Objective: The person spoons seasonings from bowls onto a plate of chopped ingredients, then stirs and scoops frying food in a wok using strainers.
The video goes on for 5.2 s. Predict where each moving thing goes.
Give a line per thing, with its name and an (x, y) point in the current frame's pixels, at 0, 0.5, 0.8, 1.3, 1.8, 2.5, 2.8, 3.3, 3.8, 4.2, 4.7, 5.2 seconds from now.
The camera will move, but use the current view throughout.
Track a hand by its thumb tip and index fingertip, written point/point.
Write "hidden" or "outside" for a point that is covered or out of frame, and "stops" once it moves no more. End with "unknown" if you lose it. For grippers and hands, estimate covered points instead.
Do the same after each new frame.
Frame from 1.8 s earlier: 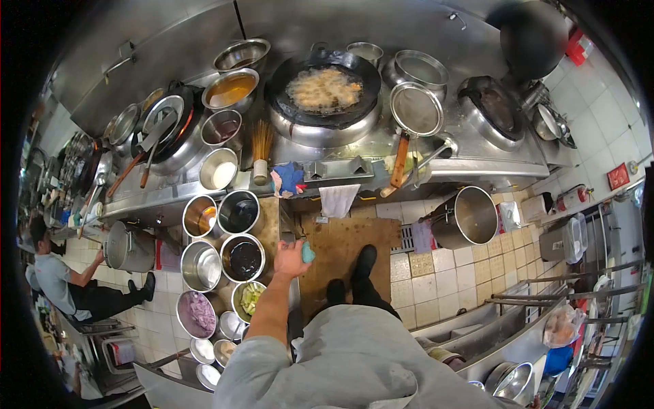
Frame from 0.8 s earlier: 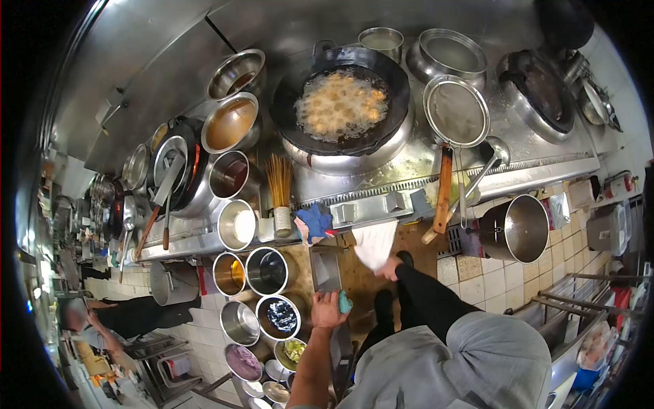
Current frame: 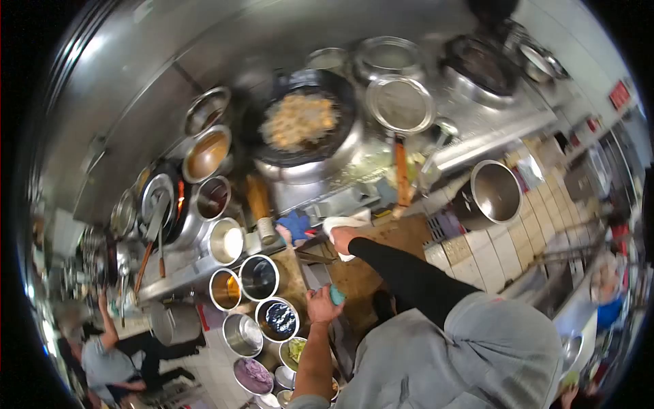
teal cloth: (336, 296) (338, 296) (337, 295) (331, 292) (315, 275) (305, 269) (301, 276) (304, 281) stops
fine mesh strainer with metal handle: (401, 104) (401, 104) (401, 104) (401, 104) (401, 104) (307, 84) (295, 99) (347, 60) (404, 111) stops
left hand: (342, 303)/(329, 286) (342, 304)/(332, 286) (342, 304)/(330, 287) (336, 298)/(326, 283) (325, 270)/(313, 270) (314, 267)/(301, 267) (311, 271)/(300, 271) (312, 277)/(303, 276) stops
right hand: (337, 245)/(338, 240) (453, 316)/(454, 317) (445, 326)/(447, 327) (441, 214)/(438, 213) (416, 174)/(424, 172) (370, 153)/(362, 141) (347, 146)/(342, 136) (392, 132)/(389, 119) (419, 161)/(420, 165) (420, 168)/(416, 170) stops

